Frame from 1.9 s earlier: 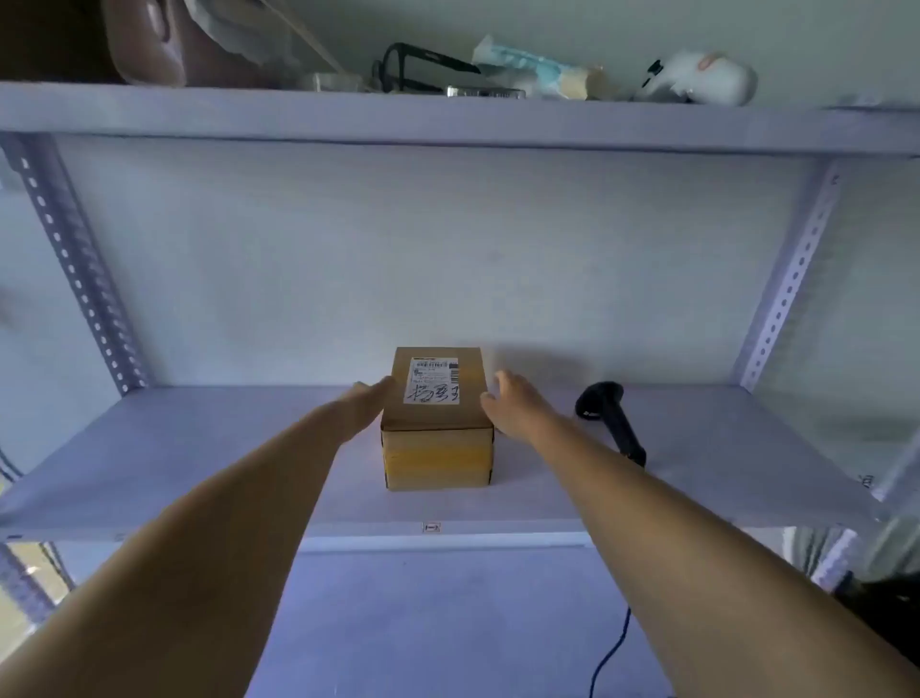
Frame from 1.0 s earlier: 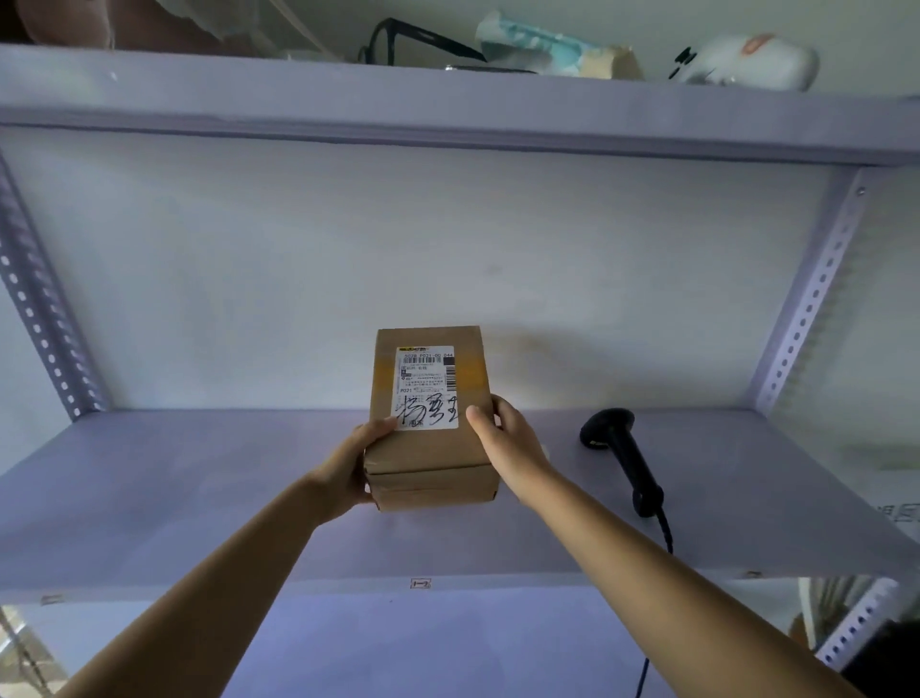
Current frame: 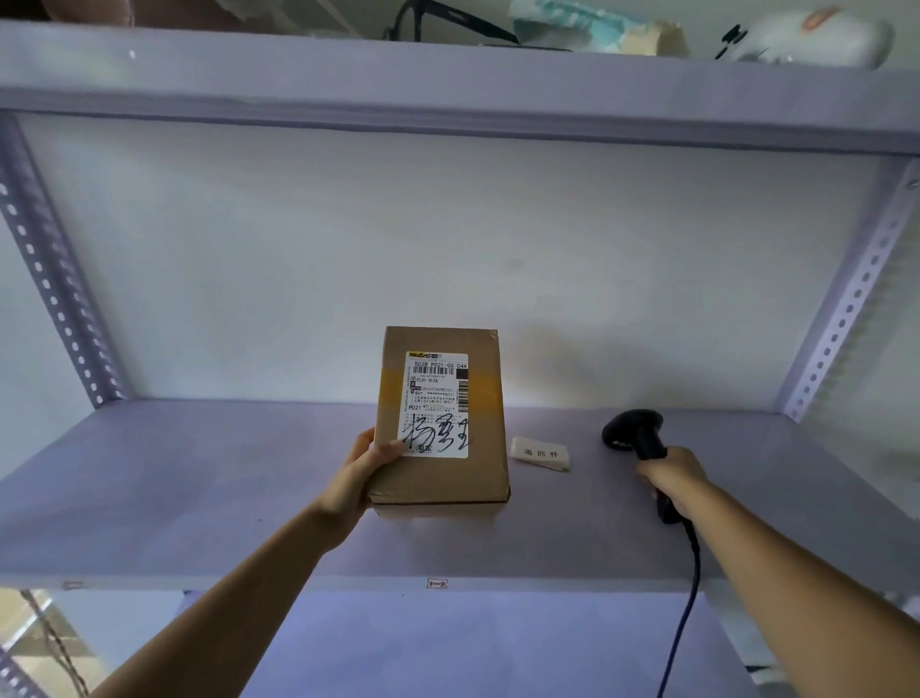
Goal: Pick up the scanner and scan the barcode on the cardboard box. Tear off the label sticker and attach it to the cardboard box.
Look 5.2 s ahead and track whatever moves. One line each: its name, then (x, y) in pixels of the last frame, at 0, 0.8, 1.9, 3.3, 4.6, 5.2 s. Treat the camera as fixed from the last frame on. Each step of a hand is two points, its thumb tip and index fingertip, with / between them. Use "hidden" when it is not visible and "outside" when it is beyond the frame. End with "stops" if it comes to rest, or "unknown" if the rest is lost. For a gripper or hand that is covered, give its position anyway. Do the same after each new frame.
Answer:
cardboard box: (440, 419) (438, 415) (438, 417) (441, 413) (449, 438) (448, 441)
black barcode scanner: (650, 456) (548, 350) (522, 375) (668, 460) (663, 453) (663, 453)
left hand: (405, 450)/(406, 433) (407, 445)/(410, 424) (405, 449)/(408, 426) (405, 445)/(411, 423) (419, 431)/(439, 434) (419, 433)/(437, 433)
right hand: (645, 477)/(645, 475) (578, 389)/(558, 375) (568, 397)/(553, 397) (649, 452)/(681, 453) (493, 419)/(482, 427) (489, 410)/(481, 422)

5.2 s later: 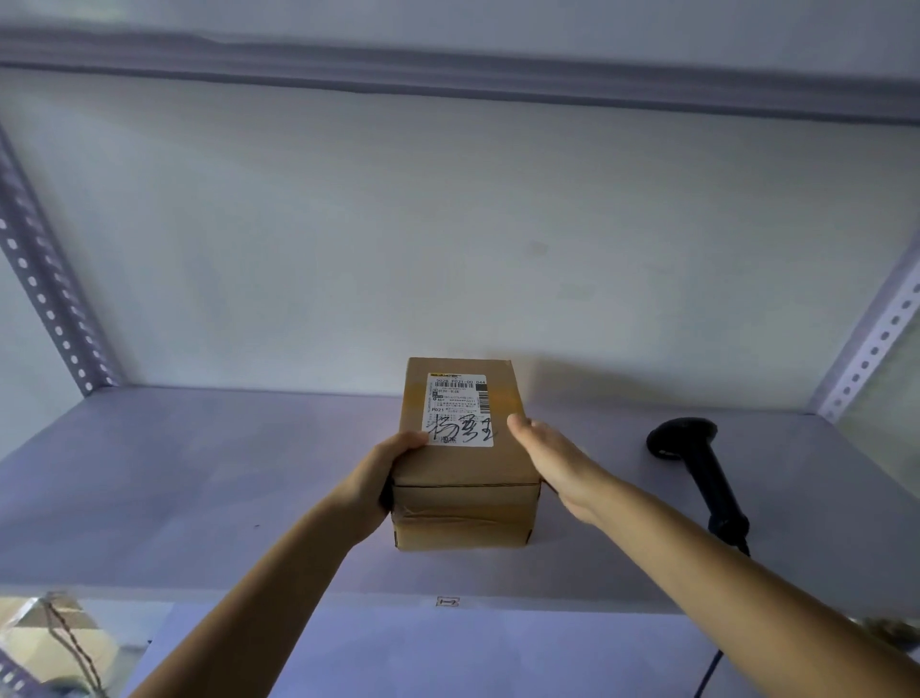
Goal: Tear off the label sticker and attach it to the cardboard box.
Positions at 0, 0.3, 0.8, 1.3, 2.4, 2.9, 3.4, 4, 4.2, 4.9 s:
white label sticker: (559, 457) (559, 457) (559, 457) (545, 444) (509, 393) (498, 378) (501, 373) (497, 386) (498, 392) (482, 401)
left hand: (429, 437)/(449, 437) (387, 417)/(393, 421) (360, 463)/(370, 468) (364, 466)/(375, 464) (475, 426)/(475, 430) (459, 398)/(460, 401) (453, 409)/(461, 423) (448, 416)/(453, 429) (452, 418)/(458, 428) (461, 409)/(468, 424)
right hand: (507, 414)/(497, 424) (558, 436)/(558, 422) (573, 460)/(557, 447) (569, 457)/(566, 457) (499, 429)/(486, 419) (474, 415)/(469, 420) (482, 405)/(478, 410) (472, 414)/(469, 420) (470, 414)/(462, 418) (466, 411)/(462, 415)

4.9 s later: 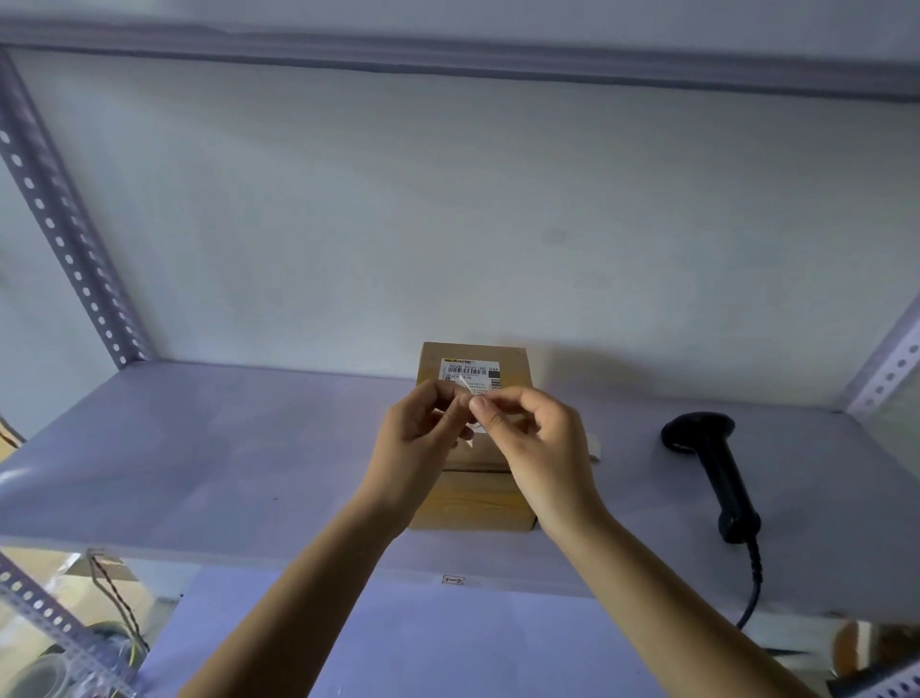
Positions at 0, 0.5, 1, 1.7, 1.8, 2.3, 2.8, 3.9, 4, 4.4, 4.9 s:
white label sticker: (473, 403) (478, 393) (502, 372) (500, 385) (500, 385) (499, 366) (512, 359) (476, 334) (475, 337) (472, 346) (475, 349)
sticker backing paper: hidden (463, 423) (431, 393) (311, 480) stops
left hand: (470, 397)/(477, 412) (452, 399)/(464, 416) (391, 408)/(402, 425) (288, 479)/(277, 494) (283, 471)/(268, 487) (474, 359)/(502, 364) (483, 365)/(498, 387) (454, 341)/(435, 324) (453, 342)/(428, 325) (449, 346)/(430, 328) (452, 344)/(440, 326)
right hand: (474, 400)/(470, 403) (489, 387)/(486, 395) (534, 364)/(533, 373) (531, 372)/(528, 378) (530, 373)/(527, 379) (519, 367)/(517, 374) (495, 385)/(493, 376) (498, 330)/(505, 349) (497, 332)/(506, 356) (493, 340)/(497, 359) (500, 341)/(506, 354)

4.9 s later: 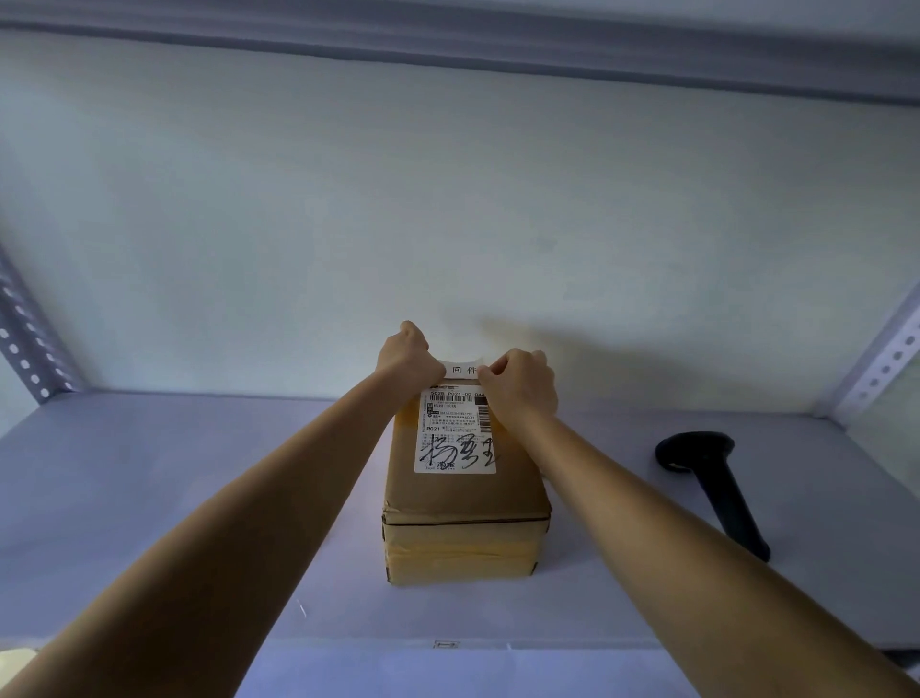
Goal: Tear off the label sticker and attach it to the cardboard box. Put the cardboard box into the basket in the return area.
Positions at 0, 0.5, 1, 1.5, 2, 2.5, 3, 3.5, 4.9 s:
cardboard box: (464, 471) (464, 471) (464, 471) (464, 471) (464, 471) (464, 471) (463, 478) (464, 487) outside
white label sticker: (459, 370) (458, 372) (458, 372) (457, 372) (454, 373) (456, 374) (457, 379) (457, 386) outside
left hand: (433, 366)/(418, 345) (435, 370)/(420, 347) (428, 366)/(426, 350) (409, 363)/(412, 349) (441, 394)/(440, 370) (406, 393)/(401, 400) (394, 430)/(418, 447) (397, 460)/(434, 450) outside/(892, 522)
right hand: (486, 362)/(492, 375) (486, 362)/(492, 374) (488, 364)/(493, 375) (503, 364)/(505, 354) (486, 387)/(472, 379) (511, 384)/(513, 370) (521, 422)/(514, 463) (518, 464)/(499, 445) outside

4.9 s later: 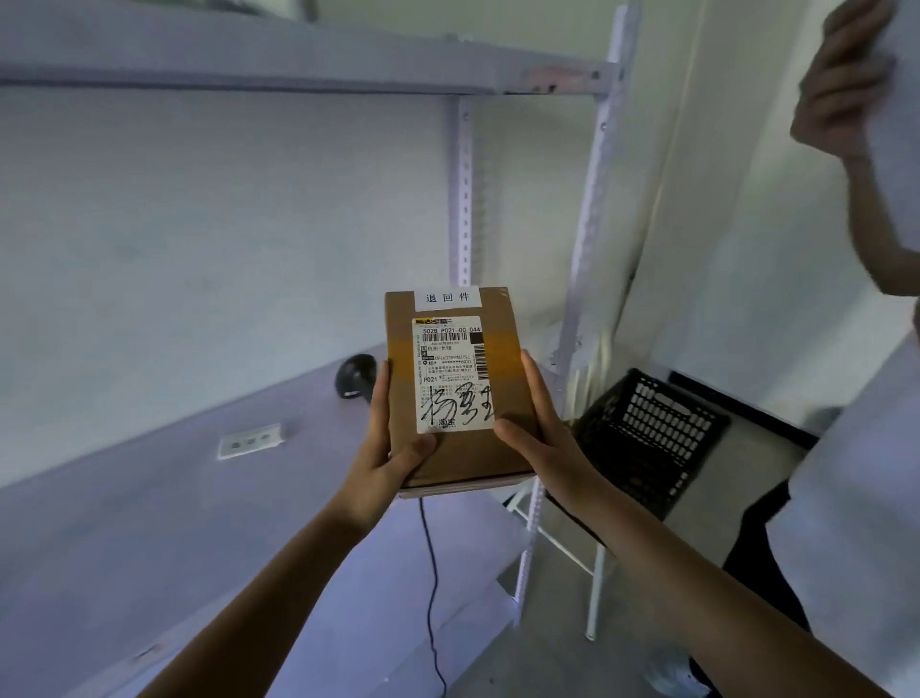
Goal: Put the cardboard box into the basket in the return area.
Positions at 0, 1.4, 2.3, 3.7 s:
cardboard box: (456, 389) (737, 341) (707, 370) (627, 450)
white label sticker: (447, 298) (740, 283) (690, 329) (608, 420)
left hand: (432, 433)/(390, 360) (732, 364)/(700, 321) (723, 387)/(681, 364) (646, 462)/(609, 452)
right hand: (489, 418)/(520, 350) (772, 351)/(785, 316) (738, 370)/(718, 343) (650, 452)/(632, 428)

